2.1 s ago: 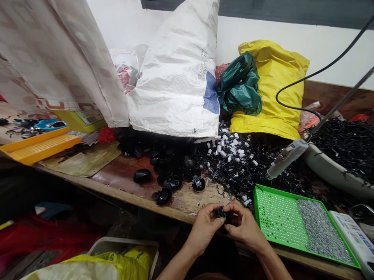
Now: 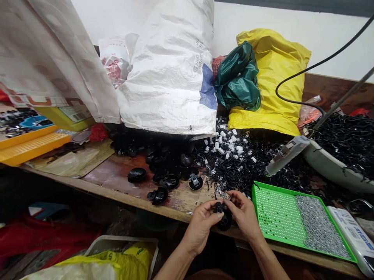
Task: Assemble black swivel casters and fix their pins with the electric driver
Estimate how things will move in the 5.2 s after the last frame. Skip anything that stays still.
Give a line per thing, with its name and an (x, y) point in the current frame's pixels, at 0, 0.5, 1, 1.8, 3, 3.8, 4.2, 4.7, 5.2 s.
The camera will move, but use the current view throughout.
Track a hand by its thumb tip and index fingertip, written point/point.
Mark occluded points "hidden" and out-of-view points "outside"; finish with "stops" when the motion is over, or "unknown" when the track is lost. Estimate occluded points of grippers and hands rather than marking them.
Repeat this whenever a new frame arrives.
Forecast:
black round swivel caster: (223, 215) (224, 220) (225, 223) (225, 222) (215, 206) stops
left hand: (224, 214)/(223, 202) (229, 223)/(227, 209) (231, 231)/(227, 219) (230, 231)/(227, 216) (219, 206)/(217, 198) (216, 203)/(215, 198) stops
right hand: (227, 199)/(227, 196) (230, 210)/(230, 213) (231, 219)/(231, 222) (233, 222)/(231, 225) (248, 187)/(246, 186) (242, 160)/(241, 160) (247, 158)/(247, 159) (248, 179)/(246, 182) (246, 178)/(244, 181)

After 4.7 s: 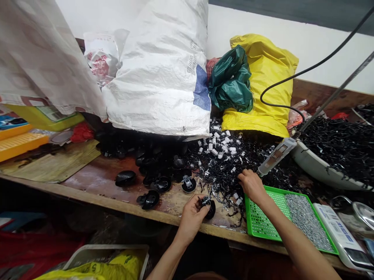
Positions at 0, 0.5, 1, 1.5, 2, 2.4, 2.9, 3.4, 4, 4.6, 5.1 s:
black round swivel caster: (207, 208) (208, 208) (208, 209) (207, 206) (212, 214) (214, 214) (215, 212) (217, 221) (215, 217) (210, 212) (197, 205)
left hand: (210, 204)/(209, 200) (210, 205)/(209, 200) (210, 205)/(209, 200) (209, 202)/(204, 196) (213, 210)/(208, 202) (216, 209)/(211, 203) (217, 209)/(213, 202) (220, 219)/(218, 210) (220, 214)/(220, 205) (213, 209)/(212, 200) (200, 201)/(199, 192)
right hand: (242, 181)/(239, 183) (240, 180)/(237, 183) (244, 171)/(242, 173) (239, 179)/(241, 182) (231, 214)/(225, 212) (234, 216)/(224, 217) (232, 216)/(221, 217) (230, 227)/(220, 223) (234, 218)/(223, 216) (242, 178)/(236, 174) (218, 205)/(214, 211)

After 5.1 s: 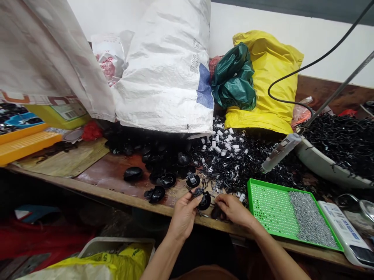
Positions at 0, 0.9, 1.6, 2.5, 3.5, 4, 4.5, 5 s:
black round swivel caster: (202, 199) (204, 206) (217, 209) (214, 219) (216, 200) (231, 214) (234, 218) (232, 218)
small black plastic cover: (216, 212) (228, 199) (220, 206) hidden hidden hidden hidden hidden
left hand: (204, 196)/(203, 188) (207, 203)/(204, 192) (224, 212)/(225, 200) (219, 228)/(224, 216) (223, 201)/(220, 190) (235, 213)/(232, 202) (239, 218)/(238, 206) (237, 217)/(236, 205)
right hand: (221, 200)/(217, 206) (223, 207)/(224, 195) (220, 217)/(221, 200) (224, 218)/(218, 218) (256, 196)/(253, 196) (266, 204)/(251, 194) (265, 205)/(253, 192) (262, 203)/(251, 193)

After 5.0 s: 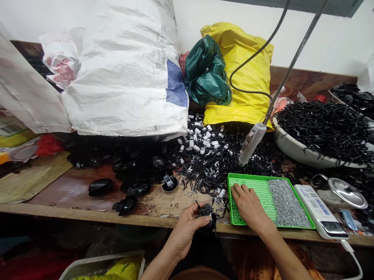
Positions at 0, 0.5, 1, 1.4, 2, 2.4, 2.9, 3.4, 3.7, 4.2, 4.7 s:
black round swivel caster: (206, 218) (205, 218) (218, 221) stops
grey corded electric driver: (252, 143) (252, 143) (258, 140) (260, 156) (253, 147) (253, 142) stops
left hand: (211, 216)/(211, 203) (209, 215)/(209, 203) (222, 222)/(221, 206) (222, 222)/(221, 208) stops
right hand: (241, 197)/(231, 187) (247, 195)/(235, 186) (240, 162)/(247, 149) (241, 169)/(245, 162) (243, 165)/(254, 154) (246, 207)/(233, 201) (249, 210)/(231, 199) (253, 211)/(233, 201) (251, 209)/(233, 201) (251, 209)/(232, 202) (252, 211)/(233, 204)

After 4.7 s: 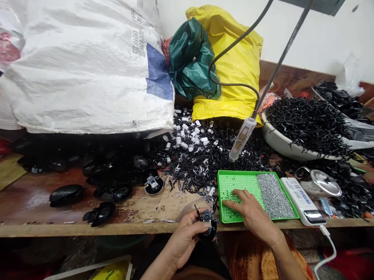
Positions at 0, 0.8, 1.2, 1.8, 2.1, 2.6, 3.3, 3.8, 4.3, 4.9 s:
black round swivel caster: (207, 226) (207, 226) (207, 227) (206, 227) (206, 226) (206, 226) (206, 227) (208, 224) (198, 221) (206, 229)
grey corded electric driver: (243, 138) (243, 138) (243, 138) (243, 138) (243, 138) (243, 138) (243, 138) (243, 138) (250, 153) (258, 178)
right hand: (242, 209)/(223, 203) (250, 207)/(231, 198) (248, 208)/(231, 202) (248, 208)/(232, 205) (247, 207)/(232, 201) (248, 207)/(233, 200) (246, 207)/(231, 204) (244, 175)/(253, 157) (230, 164)/(236, 150) (235, 183)/(248, 164)

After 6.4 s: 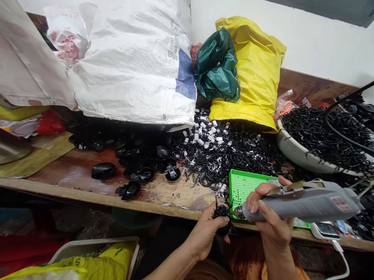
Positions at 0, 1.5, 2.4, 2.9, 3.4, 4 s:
black round swivel caster: (221, 219) (221, 220) (225, 222) (225, 227) (215, 214) (217, 212)
grey corded electric driver: (301, 204) (296, 188) (305, 212) (308, 214) (275, 184) (304, 202)
left hand: (229, 220)/(228, 211) (230, 220)/(228, 213) (238, 226)/(233, 220) (233, 232)/(232, 223) (222, 208)/(222, 201) (223, 205)/(223, 202)
right hand: (265, 201)/(283, 180) (265, 186)/(280, 171) (266, 213)/(283, 189) (268, 219)/(280, 194) (252, 183)/(266, 170) (271, 204)/(286, 179)

